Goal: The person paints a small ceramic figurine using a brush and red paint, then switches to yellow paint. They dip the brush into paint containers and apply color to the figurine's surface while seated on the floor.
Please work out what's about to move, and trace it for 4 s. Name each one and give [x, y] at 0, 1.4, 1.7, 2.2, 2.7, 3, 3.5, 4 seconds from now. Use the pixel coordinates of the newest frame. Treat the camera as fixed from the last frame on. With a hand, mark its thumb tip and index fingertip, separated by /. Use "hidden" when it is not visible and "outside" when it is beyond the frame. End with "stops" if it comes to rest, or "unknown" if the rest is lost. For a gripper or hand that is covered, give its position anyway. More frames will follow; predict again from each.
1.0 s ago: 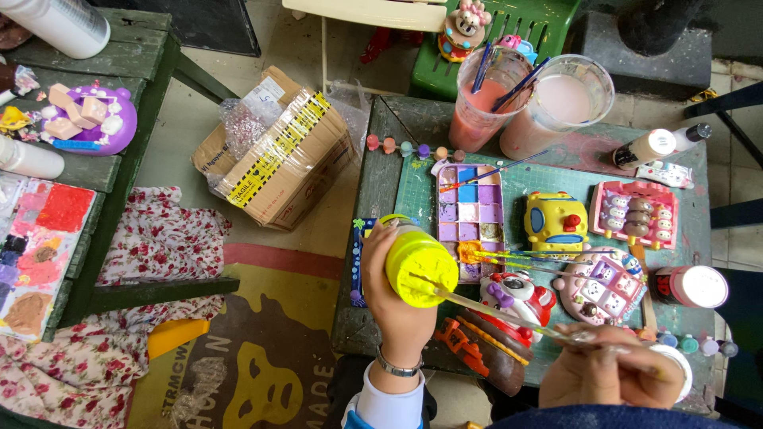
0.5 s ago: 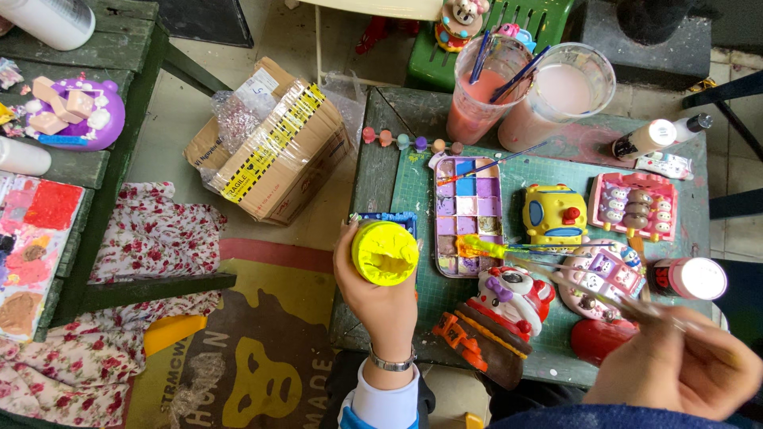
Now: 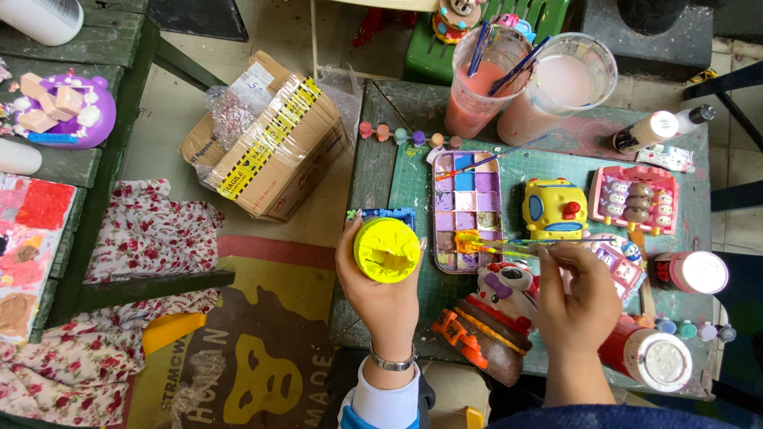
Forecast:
yellow-stained paintbrushes: [542, 243] [534, 255] [532, 253] [533, 255] [534, 252] [535, 253] [539, 256] [518, 260]
right hand: [545, 258]/[561, 254] [550, 276]/[553, 245] [557, 266]/[555, 247] [554, 270]/[559, 256] [575, 275]/[576, 251] [562, 274]/[566, 255] [566, 263]/[581, 237] [526, 246]/[522, 259]

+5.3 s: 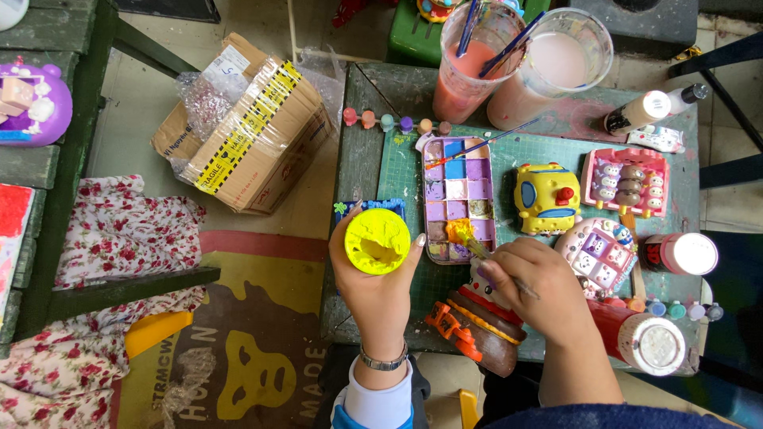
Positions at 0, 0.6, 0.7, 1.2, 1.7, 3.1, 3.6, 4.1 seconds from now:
yellow-stained paintbrushes: [501, 269] [515, 248] [519, 248] [513, 252] [506, 253] [506, 247] [538, 228] [529, 228]
right hand: [488, 266]/[493, 267] [520, 233]/[511, 246] [518, 230]/[512, 244] [511, 236]/[506, 249] [502, 238]/[503, 245] [501, 228]/[501, 248] [548, 201]/[537, 221] [548, 207]/[559, 202]

